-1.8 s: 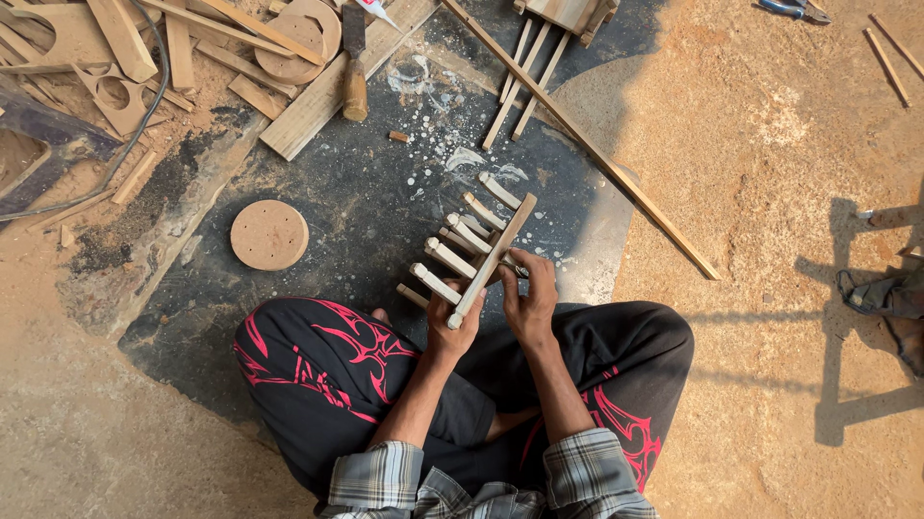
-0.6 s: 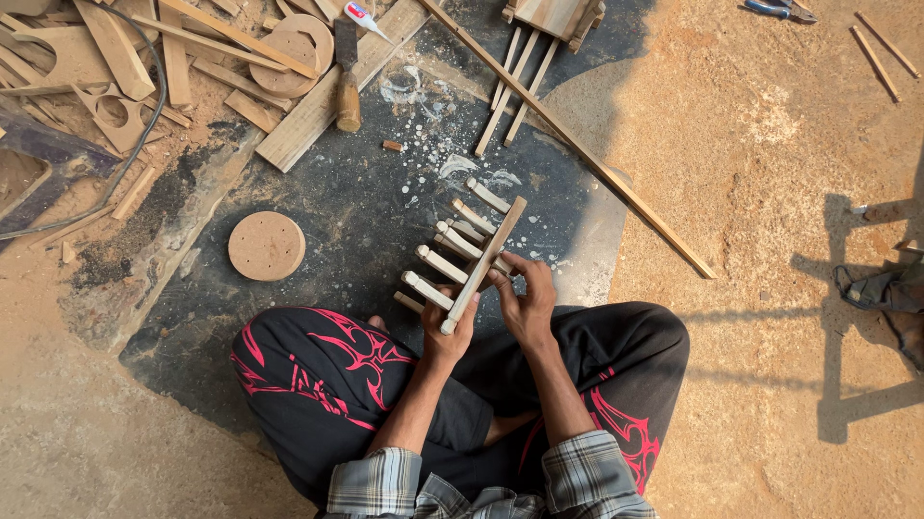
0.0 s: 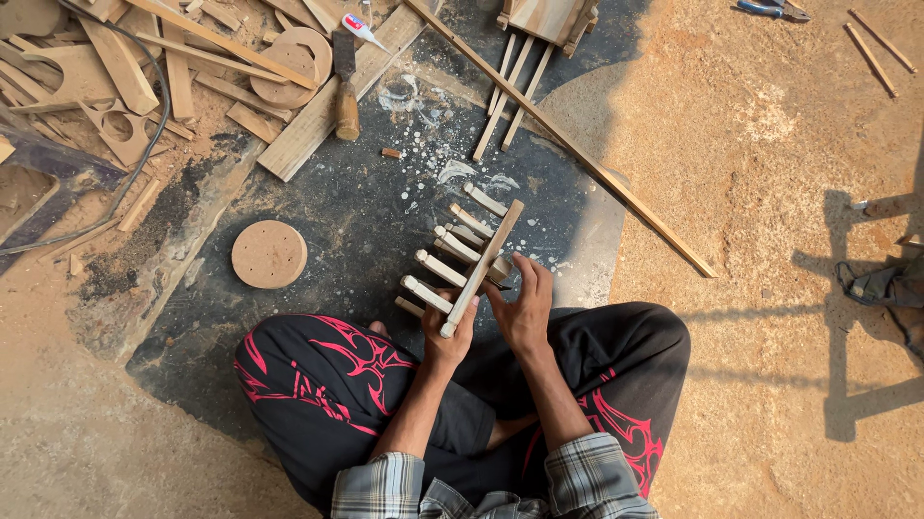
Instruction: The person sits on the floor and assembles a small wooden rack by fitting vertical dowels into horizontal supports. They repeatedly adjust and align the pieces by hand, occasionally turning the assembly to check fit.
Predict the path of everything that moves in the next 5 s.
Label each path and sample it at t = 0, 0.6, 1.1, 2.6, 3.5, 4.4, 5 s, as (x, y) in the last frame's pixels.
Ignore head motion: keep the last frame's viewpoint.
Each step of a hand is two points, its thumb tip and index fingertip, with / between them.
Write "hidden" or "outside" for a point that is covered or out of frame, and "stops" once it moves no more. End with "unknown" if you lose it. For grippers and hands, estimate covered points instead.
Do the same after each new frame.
right hand: (487, 285)/(517, 255) (493, 277)/(513, 269) (504, 271)/(515, 272) stops

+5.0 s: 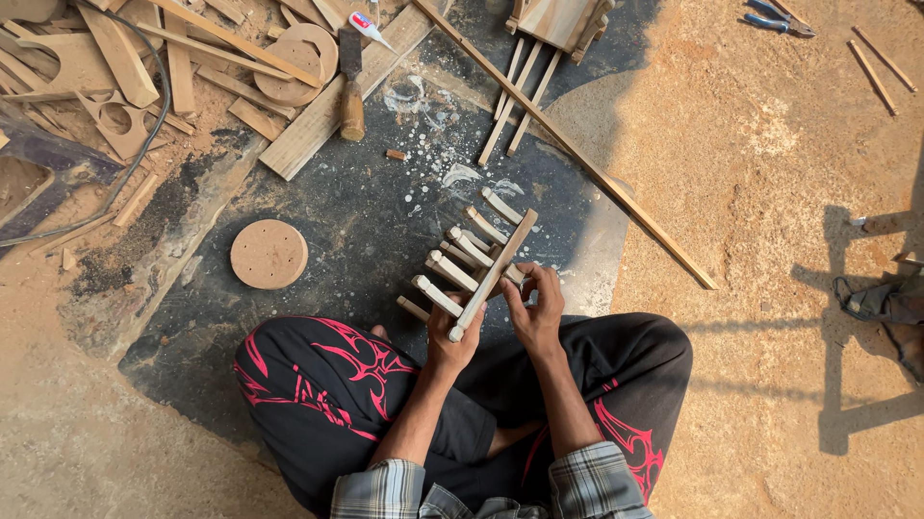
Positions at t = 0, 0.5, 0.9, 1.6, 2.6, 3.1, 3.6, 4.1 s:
small folded sandpaper piece: (515, 275) (517, 275) (519, 278) (521, 278) (519, 277) (542, 271) (514, 273) (521, 276)
right hand: (503, 280)/(519, 266) (507, 282)/(519, 275) (510, 279)/(518, 275) (512, 276)/(516, 276) (513, 270)/(524, 279) (543, 264)/(542, 265) (511, 278)/(514, 265) (515, 275)/(524, 278)

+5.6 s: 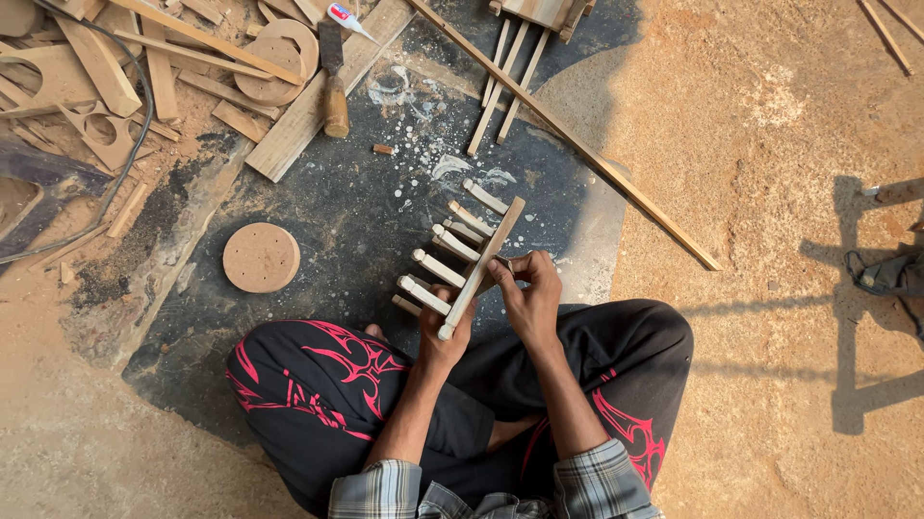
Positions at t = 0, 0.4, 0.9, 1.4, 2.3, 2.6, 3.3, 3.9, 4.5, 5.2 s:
small wooden rack with pegs and crossbar: (463, 264) (461, 264) (459, 262) (457, 262) (457, 264) (460, 264) (461, 265) (460, 262) (449, 261) (438, 255)
small folded sandpaper piece: (502, 265) (503, 266) (501, 266) (500, 265) (501, 262) (496, 260) (500, 249) (534, 246) (506, 270) (511, 275)
left hand: (473, 298)/(463, 296) (470, 296)/(462, 297) (469, 297)/(458, 298) (470, 297)/(459, 298) (470, 298)/(459, 300) (471, 298)/(464, 301) (469, 299)/(459, 301) (469, 293)/(461, 297) (428, 285)/(426, 269) (385, 276)/(401, 258)
right hand: (494, 265)/(511, 276) (494, 264)/(512, 272) (492, 269)/(507, 276) (491, 268)/(508, 275) (489, 266)/(509, 273) (487, 262)/(511, 274) (490, 246)/(504, 258) (530, 241)/(535, 240) (511, 251)/(504, 243) (515, 256)/(515, 245)

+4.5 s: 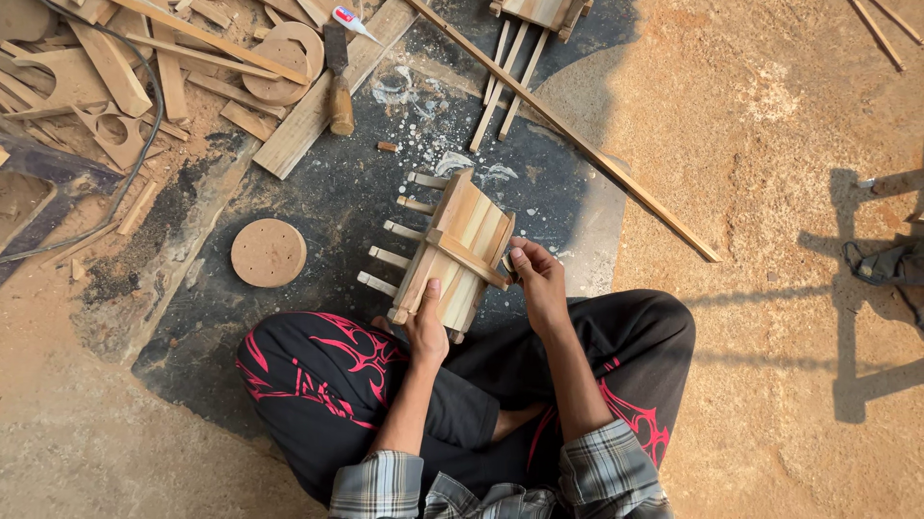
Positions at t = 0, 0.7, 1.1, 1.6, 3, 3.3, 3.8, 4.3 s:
small folded sandpaper piece: (510, 262) (515, 267) (494, 267) (466, 251) (439, 246) (435, 251) (425, 251) (430, 259)
left hand: (432, 279)/(430, 264) (390, 270)/(405, 254) (419, 266)/(435, 255) (426, 297)/(474, 313) (439, 258)/(439, 235) (432, 264)/(435, 240) (426, 265)/(428, 242) (435, 260)/(430, 244)
right hand: (514, 244)/(507, 236) (518, 248)/(518, 238) (495, 261)/(489, 253) (464, 244)/(471, 243) (438, 239)/(453, 240) (431, 248)/(446, 251) (423, 249)/(442, 251) (425, 257)/(444, 255)

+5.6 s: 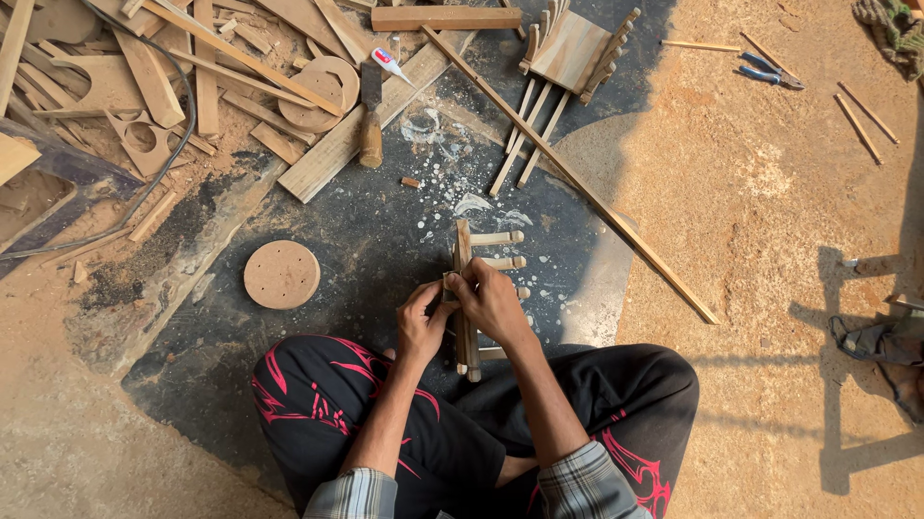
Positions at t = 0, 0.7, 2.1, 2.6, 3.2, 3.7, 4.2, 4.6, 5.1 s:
small wooden rack with pegs and crossbar: (472, 300) (473, 300) (482, 298) (486, 301) (486, 297) (485, 298) (487, 295) (487, 294) (495, 307)
small folded sandpaper piece: (449, 284) (451, 286) (460, 297) (468, 300) (463, 304) (461, 302) (468, 303) (463, 301) (518, 288)
left hand: (453, 298)/(448, 274) (455, 297)/(448, 275) (463, 303)/(456, 286) (472, 310)/(463, 293) (464, 308)/(463, 291) (462, 310)/(463, 290) (465, 312)/(469, 293) (468, 316)/(469, 296) (485, 314)/(474, 295)
right hand: (450, 277)/(466, 283) (455, 281)/(470, 273) (473, 308)/(464, 280) (481, 319)/(474, 290) (475, 330)/(463, 307) (473, 319)/(463, 300) (479, 309)/(470, 295) (477, 316)/(467, 299) (519, 288)/(519, 280)

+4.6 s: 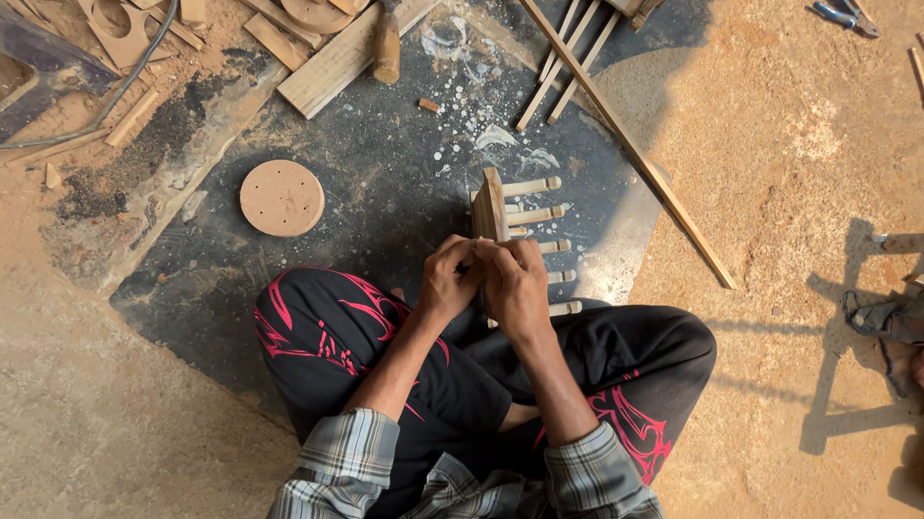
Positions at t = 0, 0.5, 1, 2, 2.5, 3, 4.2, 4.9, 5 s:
small wooden rack with pegs and crossbar: (502, 241) (508, 255) (503, 247) (503, 252) (503, 248) (494, 241) (498, 250) (499, 260) (499, 262)
small folded sandpaper piece: (478, 247) (537, 237) (487, 247) (494, 253) (485, 258) (518, 249) (502, 278) stops
left hand: (478, 262)/(482, 241) (497, 261)/(487, 240) (481, 261)/(481, 243) (491, 264)/(484, 246) (481, 262)/(481, 245) (494, 276)/(474, 260) (495, 289)/(492, 258) (499, 297)/(493, 269) (500, 299)/(495, 273)
right hand: (491, 263)/(482, 244) (537, 238)/(538, 229) (498, 258)/(497, 248) (507, 269)/(505, 256) (490, 276)/(495, 255) (519, 259)/(527, 245) (508, 286)/(510, 279) (520, 294)/(515, 280) (521, 295)/(516, 282)

